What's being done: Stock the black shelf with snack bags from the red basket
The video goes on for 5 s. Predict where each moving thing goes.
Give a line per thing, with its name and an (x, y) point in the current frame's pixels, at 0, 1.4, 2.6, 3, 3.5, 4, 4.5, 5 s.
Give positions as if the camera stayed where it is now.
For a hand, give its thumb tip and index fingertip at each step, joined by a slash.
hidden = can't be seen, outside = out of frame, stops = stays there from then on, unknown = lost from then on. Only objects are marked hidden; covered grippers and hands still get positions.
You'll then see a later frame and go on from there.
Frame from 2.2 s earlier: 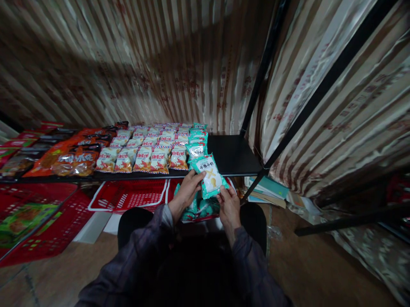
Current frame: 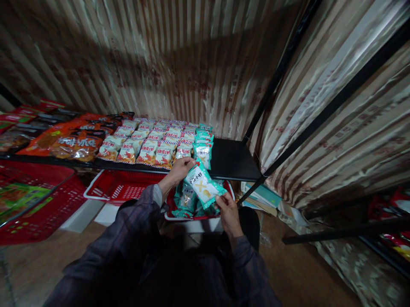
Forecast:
teal and white snack bag: (203, 185) (213, 178) (208, 182) (210, 185) (212, 188) (217, 187) (220, 184) (215, 185)
left hand: (198, 163)/(195, 166) (200, 163)/(198, 161) (199, 166)/(197, 165) (201, 168)/(198, 168) (206, 170)/(202, 170) (207, 171)/(204, 171) (214, 167)/(209, 167) (208, 167)/(204, 168)
right hand: (216, 196)/(216, 195) (224, 202)/(218, 200) (223, 197)/(226, 194) (225, 198)/(226, 197) (227, 199)/(228, 199) (235, 199)/(237, 194) (239, 197)/(235, 194) (234, 206)/(227, 189)

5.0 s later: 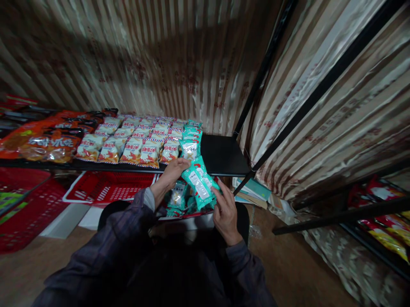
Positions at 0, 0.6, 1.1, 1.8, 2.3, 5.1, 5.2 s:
teal and white snack bag: (201, 182) (199, 185) (193, 187) (204, 188) (207, 186) (208, 129) (208, 129)
left hand: (193, 165)/(190, 165) (184, 169)/(181, 166) (182, 171)/(180, 171) (192, 175)/(188, 174) (195, 170)/(194, 174) (223, 138)/(222, 135) (222, 137)/(220, 135)
right hand: (220, 203)/(212, 186) (218, 194)/(219, 190) (207, 200)/(195, 190) (216, 194)/(210, 198) (219, 194)/(215, 194) (211, 137)/(212, 133) (211, 137)/(212, 133)

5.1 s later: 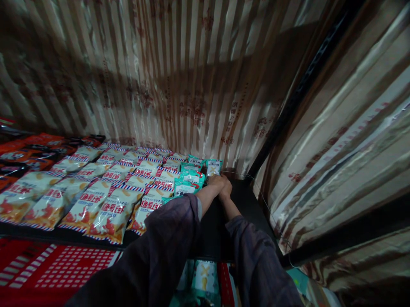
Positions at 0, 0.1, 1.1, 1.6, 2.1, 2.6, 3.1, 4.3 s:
teal and white snack bag: (184, 191) (184, 191) (184, 191) (184, 191) (184, 191) (184, 191) (200, 217) (200, 221)
right hand: (218, 180)/(219, 174) (217, 179)/(219, 173) (218, 177)/(219, 169) (219, 178)/(220, 169) (224, 175)/(225, 169) (200, 185)/(206, 176) (206, 184)/(206, 178) (199, 182)/(196, 182)

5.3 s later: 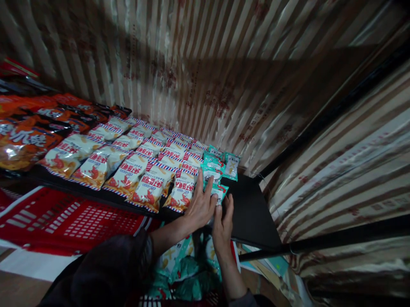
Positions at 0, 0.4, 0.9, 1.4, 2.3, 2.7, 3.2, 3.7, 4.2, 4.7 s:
teal and white snack bag: (217, 198) (215, 198) (210, 203) (207, 196) (209, 200) stops
left hand: (216, 194)/(213, 176) (210, 210)/(217, 196) (168, 207)/(169, 187) (163, 204)/(160, 183) (159, 204)/(155, 183) (134, 194)/(133, 176) (135, 195)/(138, 181) (136, 195)/(136, 179) (159, 213)/(165, 196) (159, 204)/(160, 186)
right hand: (218, 207)/(230, 195) (217, 207)/(228, 194) (192, 215)/(205, 198) (202, 206)/(212, 191) (189, 218)/(198, 204) (143, 216)/(139, 197) (143, 211)/(138, 192) (144, 212)/(139, 193) (170, 216)/(172, 197) (170, 213)/(173, 195)

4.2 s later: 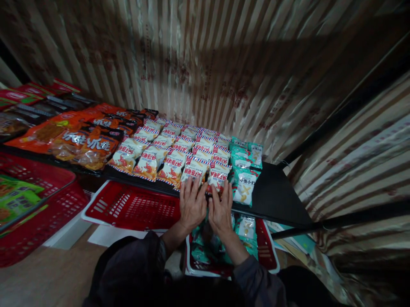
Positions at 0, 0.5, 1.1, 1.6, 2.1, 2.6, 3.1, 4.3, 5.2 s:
left hand: (203, 197)/(207, 183) (201, 191)/(201, 176) (201, 189)/(199, 173) (212, 195)/(215, 181) (239, 201)/(245, 187) (239, 197)/(245, 181) stops
right hand: (212, 199)/(212, 184) (211, 197)/(212, 182) (215, 199)/(213, 181) (245, 199)/(259, 187) (246, 191)/(248, 180) (243, 190)/(243, 180) (254, 179)/(246, 174) (253, 183)/(252, 173) (236, 163)/(234, 158)

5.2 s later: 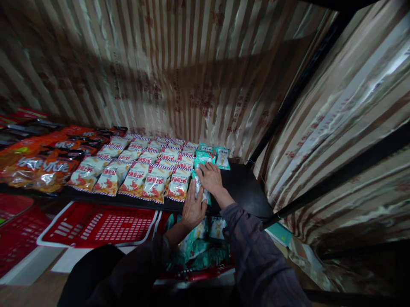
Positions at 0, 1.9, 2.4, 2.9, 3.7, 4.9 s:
teal and white snack bag: hidden (194, 244) (186, 230) (196, 246) (211, 251) (208, 228)
left hand: (203, 200)/(204, 184) (183, 250)/(185, 242) (183, 243)/(181, 231) (195, 232)/(193, 234) (210, 257)/(207, 245) (204, 219)/(200, 223)
right hand: (196, 169)/(198, 165) (197, 242)/(198, 234) (192, 237)/(191, 237) (210, 232)/(207, 229) (225, 219)/(221, 219) (211, 253)/(211, 245)

